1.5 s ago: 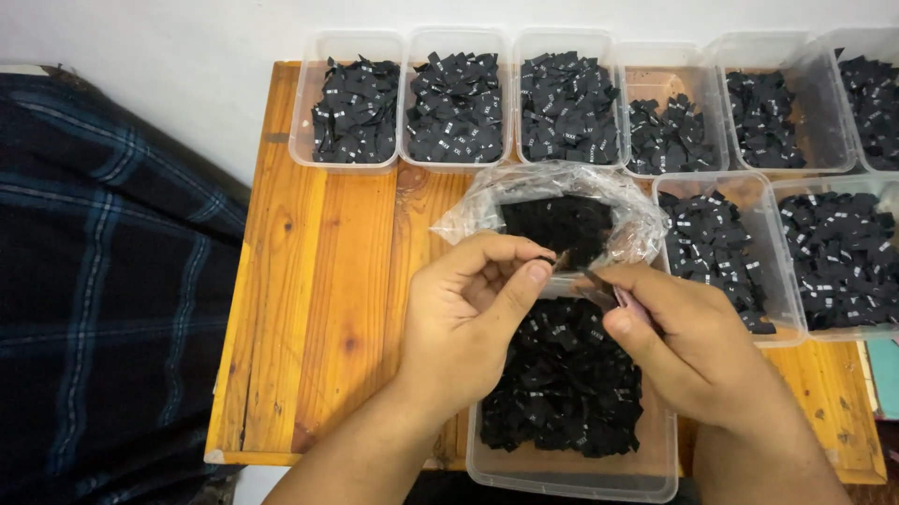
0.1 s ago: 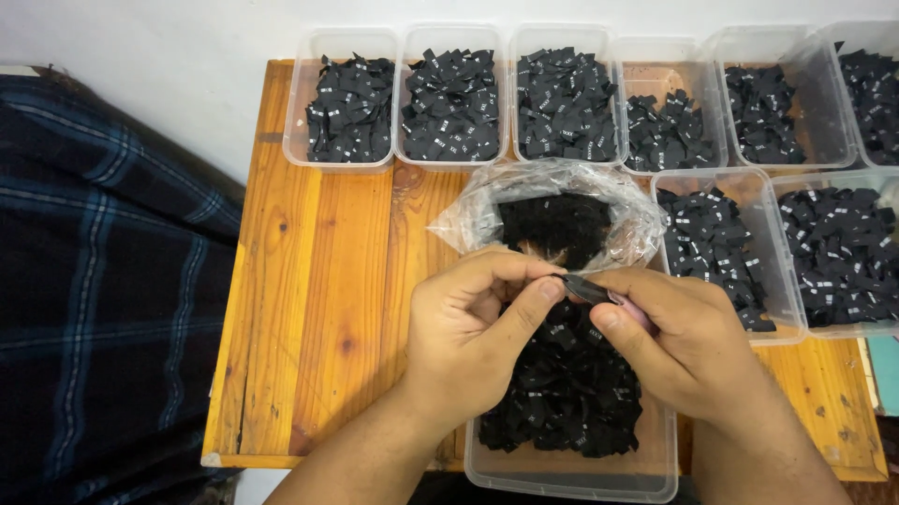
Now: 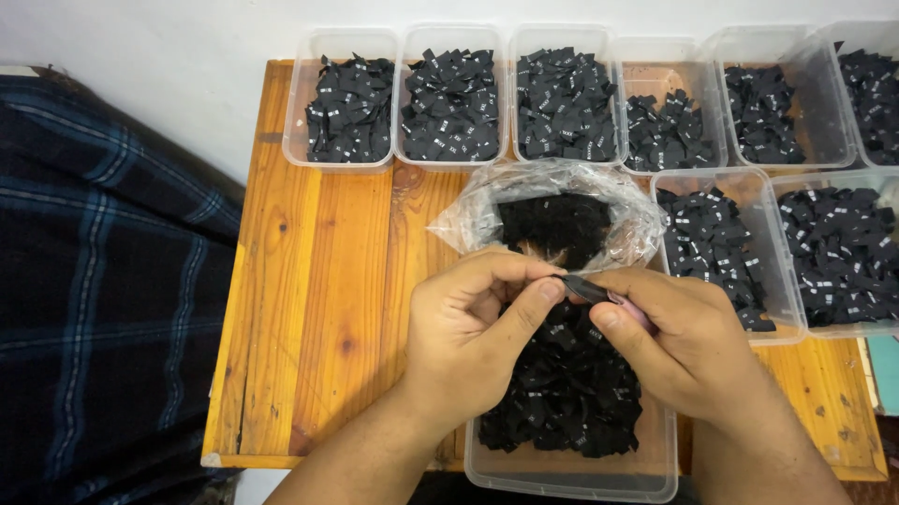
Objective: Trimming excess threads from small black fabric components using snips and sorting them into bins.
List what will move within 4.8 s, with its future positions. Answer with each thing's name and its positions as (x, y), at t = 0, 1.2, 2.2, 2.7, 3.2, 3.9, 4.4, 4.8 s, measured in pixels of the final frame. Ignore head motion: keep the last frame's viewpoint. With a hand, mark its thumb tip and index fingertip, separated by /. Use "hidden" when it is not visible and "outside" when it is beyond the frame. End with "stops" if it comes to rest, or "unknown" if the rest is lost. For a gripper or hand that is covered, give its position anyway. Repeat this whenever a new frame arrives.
pink-handled thread snips: (615, 300) (636, 287) (657, 312) (664, 308) (610, 306) stops
small black fabric label: (558, 276) (556, 270) (587, 304) (590, 301) (535, 280) (547, 285) stops
left hand: (555, 286)/(558, 281) (549, 280)/(552, 268) (586, 312)/(599, 285) (586, 310)/(589, 303) (533, 285)/(539, 286) (546, 291)/(552, 292) stops
right hand: (600, 312)/(581, 286) (627, 299)/(612, 263) (596, 313)/(603, 313) (602, 308)/(603, 301) (601, 320)/(573, 288) (598, 320)/(573, 300) (598, 314)/(571, 294) (602, 316)/(575, 292)

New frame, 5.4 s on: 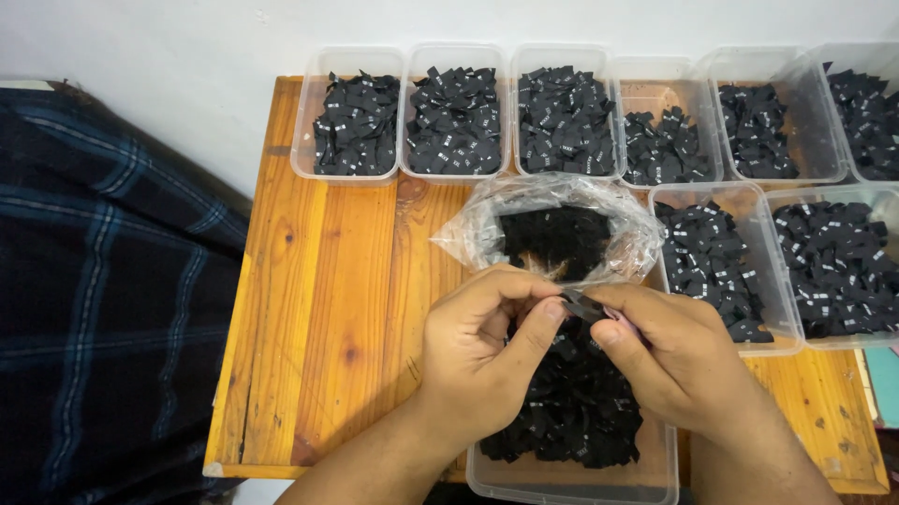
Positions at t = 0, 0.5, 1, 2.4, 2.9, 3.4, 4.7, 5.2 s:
pink-handled thread snips: (610, 314) (607, 313) (608, 314) (614, 318) (614, 321) (612, 319) (868, 271) outside
small black fabric label: (562, 297) (564, 299) (565, 298) (571, 304) (569, 310) (570, 306) (781, 250) (853, 293)
left hand: (558, 306)/(560, 298) (559, 306)/(562, 304) (560, 307)/(561, 303) (567, 310)/(569, 312) (564, 313)/(570, 314) (568, 312)/(570, 317) (620, 359)/(627, 332) (625, 355)/(625, 345)
right hand: (601, 325)/(575, 304) (600, 328)/(576, 308) (602, 324)/(582, 318) (606, 322)/(587, 323) (603, 328)/(592, 331) (606, 325)/(607, 340) (785, 258)/(787, 261) (860, 306)/(862, 306)

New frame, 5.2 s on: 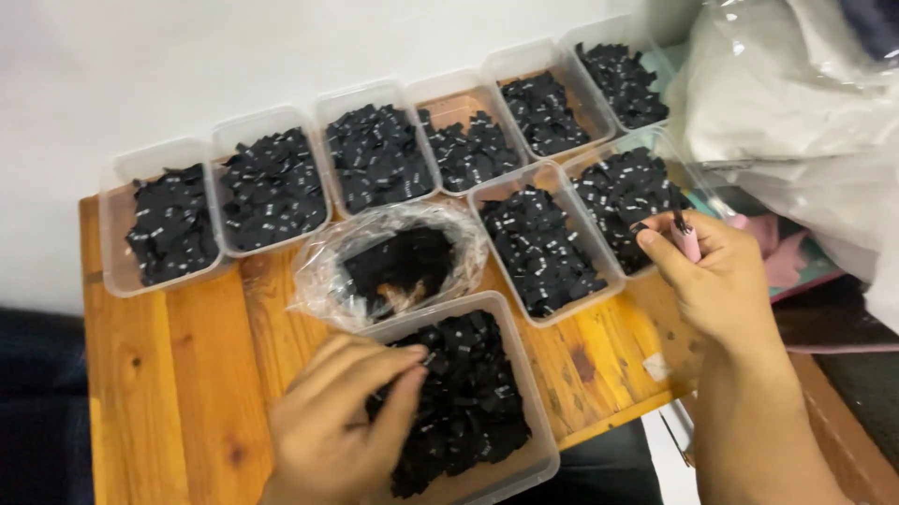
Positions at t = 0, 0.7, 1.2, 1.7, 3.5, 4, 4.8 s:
pink-handled thread snips: (688, 240) (526, 230) (397, 226) (465, 357) (548, 434) stops
small black fabric label: (638, 227) (494, 237) hidden hidden hidden hidden hidden
left hand: (423, 365)/(423, 356) (330, 289)/(361, 298) (308, 300)/(339, 330) (264, 324)/(271, 303) outside outside outside
right hand: (645, 236)/(648, 235) (506, 240)/(511, 233) (405, 239)/(403, 203) (463, 356)/(427, 360) unknown

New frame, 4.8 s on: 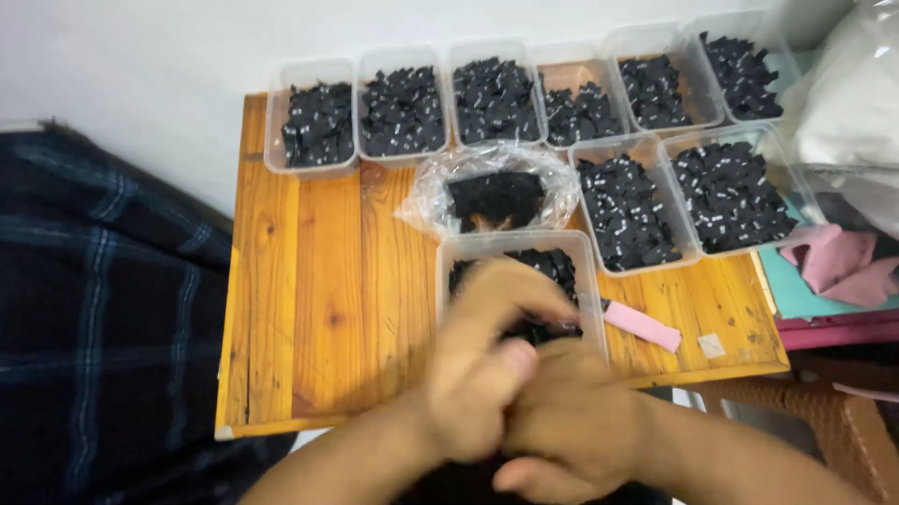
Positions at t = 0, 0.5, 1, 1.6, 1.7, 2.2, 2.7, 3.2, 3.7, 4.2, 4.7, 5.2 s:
pink-handled thread snips: (636, 323) (636, 323) (636, 323) (626, 320) (633, 323) (670, 283) (569, 161) (584, 150) (549, 162) (505, 147) (502, 155) (507, 160)
small black fabric label: hidden hidden hidden hidden hidden hidden (515, 278) (515, 175) (513, 189) (484, 159) (486, 166) (487, 169)
left hand: (536, 368)/(574, 372) (588, 488)/(592, 475) (452, 319)/(456, 332) (462, 313)/(462, 329) (464, 309)/(469, 320) (507, 283)/(513, 282) (517, 294)/(518, 273) (513, 189)/(508, 169) (509, 195)/(508, 177) (475, 164)/(481, 157) (480, 169)/(483, 161) (486, 173)/(485, 166)
right hand: (533, 474)/(514, 442) (535, 473)/(497, 485) (653, 314)/(669, 290) (630, 342)/(622, 298) (632, 344)/(627, 299) (662, 305)/(662, 269) (534, 179)/(523, 170) (546, 181)/(536, 164) (524, 195)/(522, 191) (528, 192)/(514, 174) (522, 194)/(520, 176) (522, 196)/(525, 179)

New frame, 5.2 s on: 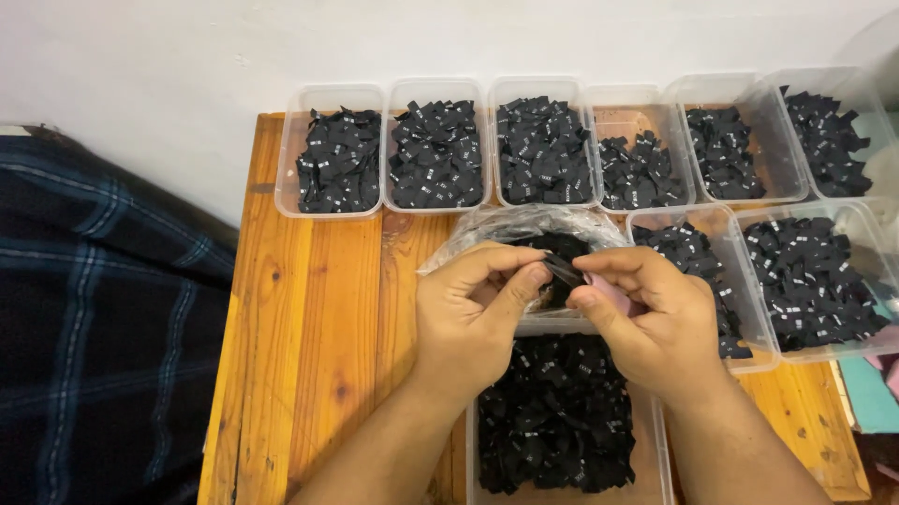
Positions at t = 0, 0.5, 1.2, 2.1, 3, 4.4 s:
right hand: (580, 282)/(584, 261) (581, 283)/(585, 263) (583, 283)/(588, 269) (582, 284)/(587, 269) (583, 288)/(602, 243) (579, 290)/(593, 243)

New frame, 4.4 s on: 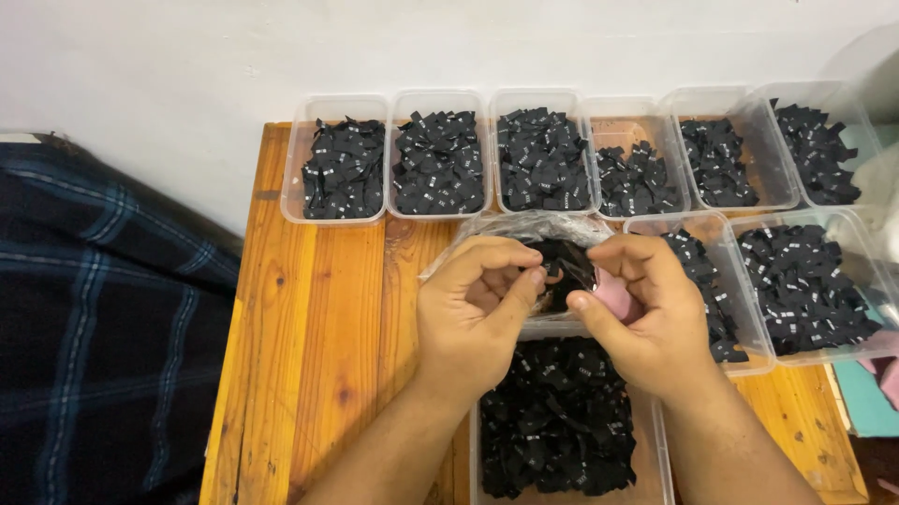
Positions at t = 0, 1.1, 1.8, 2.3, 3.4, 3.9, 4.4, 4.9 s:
pink-handled thread snips: (601, 286) (603, 285) (633, 276) (623, 283) (641, 271) (622, 275) (601, 296) (606, 297)
small black fabric label: hidden hidden hidden hidden hidden (535, 263) (541, 266) (555, 277)
left hand: (537, 267)/(536, 255) (541, 268)/(536, 255) (544, 274)/(555, 251) (431, 206)/(435, 193) (566, 406)/(573, 414) (526, 269)/(533, 257) (533, 272)/(539, 262) (545, 287)/(548, 270)
right hand: (579, 294)/(592, 248) (591, 287)/(589, 256) (600, 280)/(618, 239) (592, 285)/(597, 255) (611, 264)/(614, 246) (615, 282)/(609, 254) (577, 307)/(584, 266) (583, 306)/(589, 271)

